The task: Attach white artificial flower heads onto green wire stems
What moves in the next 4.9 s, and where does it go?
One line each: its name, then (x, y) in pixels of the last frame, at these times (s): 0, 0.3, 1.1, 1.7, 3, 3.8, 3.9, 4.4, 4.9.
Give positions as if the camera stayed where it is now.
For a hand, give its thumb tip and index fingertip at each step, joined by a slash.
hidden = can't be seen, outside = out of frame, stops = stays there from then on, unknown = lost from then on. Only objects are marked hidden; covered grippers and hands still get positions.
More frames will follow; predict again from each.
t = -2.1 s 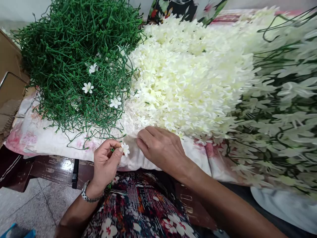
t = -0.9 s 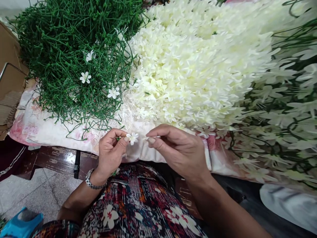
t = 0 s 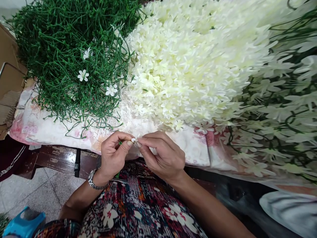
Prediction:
green wire stem: (120, 143) (119, 145) (121, 146) (128, 145) (139, 150) (137, 150) (137, 149) (140, 151) (142, 151)
white artificial flower head: (134, 141) (134, 143) (137, 146) (147, 147) (144, 150) (141, 149) (141, 149) (145, 151) (146, 150)
left hand: (131, 141)/(132, 141) (129, 142)/(131, 140) (135, 146)/(132, 146) (131, 146)/(135, 148) (137, 152)/(144, 153) (138, 150)/(141, 154) (136, 150)/(140, 155) (139, 152)/(144, 154) (141, 151)/(145, 156)
right hand: (140, 144)/(138, 141) (139, 147)/(138, 145) (134, 159)/(137, 136) (150, 150)/(150, 149) (148, 154)/(145, 152) (145, 153)/(143, 150) (143, 158)/(143, 148) (152, 154)/(147, 151) (152, 152)/(147, 151)

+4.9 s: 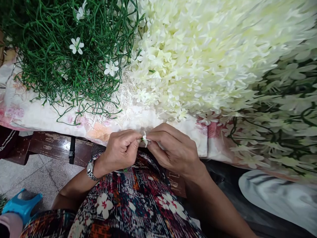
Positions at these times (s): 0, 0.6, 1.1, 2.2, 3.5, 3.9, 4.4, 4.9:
green wire stem: (140, 139) (140, 138) (134, 141) (136, 142) (120, 169) (141, 159) (136, 149) (138, 145)
white artificial flower head: (145, 139) (143, 137) (141, 139) (141, 141) (117, 118) (110, 132) (111, 142) (113, 146)
left hand: (139, 140)/(143, 145) (138, 137)/(142, 144) (136, 140)/(139, 145) (132, 143)/(139, 142) (115, 123)/(120, 127) (122, 140)/(121, 141) (135, 145)/(138, 144) (133, 143)/(137, 141)
right hand: (151, 141)/(146, 140) (149, 140)/(144, 140) (157, 145)/(154, 138) (147, 144)/(145, 144) (123, 164)/(122, 161) (138, 158)/(138, 156) (142, 149)/(135, 143) (154, 146)/(154, 141)

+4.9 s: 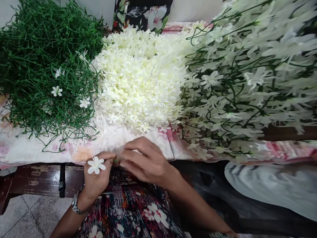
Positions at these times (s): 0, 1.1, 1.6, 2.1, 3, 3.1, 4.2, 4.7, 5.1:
green wire stem: (115, 161) (113, 154) (113, 154) (112, 154) (95, 154) (93, 153) (99, 152) (107, 157) (106, 157)
white artificial flower head: (96, 165) (99, 153) (98, 155) (98, 155) (81, 155) (80, 154) (86, 156) (92, 166) (89, 158)
white artificial flower head: hidden hidden (138, 132) (144, 132) (106, 156) (104, 155) (108, 149) (112, 153) (111, 158)
left hand: (112, 160)/(115, 158) (117, 155)/(118, 157) (115, 155)/(117, 156) (115, 156)/(117, 157) (101, 154)/(101, 156) (98, 153)/(98, 155) (103, 152)/(104, 153) (107, 159)/(109, 154) (108, 157)/(109, 157)
right hand: (126, 159)/(124, 155) (166, 135)/(163, 135) (143, 136)/(145, 138) (152, 139)/(151, 140) (122, 145)/(119, 144) (122, 140)/(120, 140) (116, 150)/(113, 152) (117, 154)/(114, 154) (116, 158)/(112, 155)

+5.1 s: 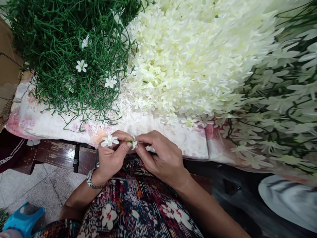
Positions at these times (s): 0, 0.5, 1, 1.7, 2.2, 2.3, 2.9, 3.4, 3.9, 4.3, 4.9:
green wire stem: (129, 142) (130, 142) (135, 146) (137, 145) (133, 140) (132, 140) (134, 142) (135, 142) (133, 140) (134, 138) (130, 140)
white artificial flower head: (109, 140) (110, 147) (122, 157) (128, 150) (118, 139) (115, 137) (117, 142) (123, 143) (123, 140) (124, 138) (115, 136)
white artificial flower head: (134, 144) (143, 148) (141, 149) (141, 146) (139, 142) (138, 141) (139, 143) (139, 141) (137, 139) (137, 138) (135, 142)
left hand: (131, 142)/(132, 143) (129, 144)/(133, 142) (132, 149)/(137, 147) (131, 147)/(138, 148) (132, 142)/(135, 142) (130, 140)/(134, 141) (133, 142)/(136, 145) (133, 143)/(136, 147) (133, 141)/(135, 145) (133, 139)/(135, 144) (130, 140)/(132, 144)
right hand: (140, 145)/(136, 141) (148, 149)/(143, 146) (146, 148)/(143, 149) (145, 145)/(144, 146) (143, 145)/(142, 136) (143, 145)/(144, 137) (144, 145)/(140, 143) (143, 142)/(140, 143) (141, 140)/(140, 141) (140, 138)/(138, 140) (142, 143)/(137, 143)

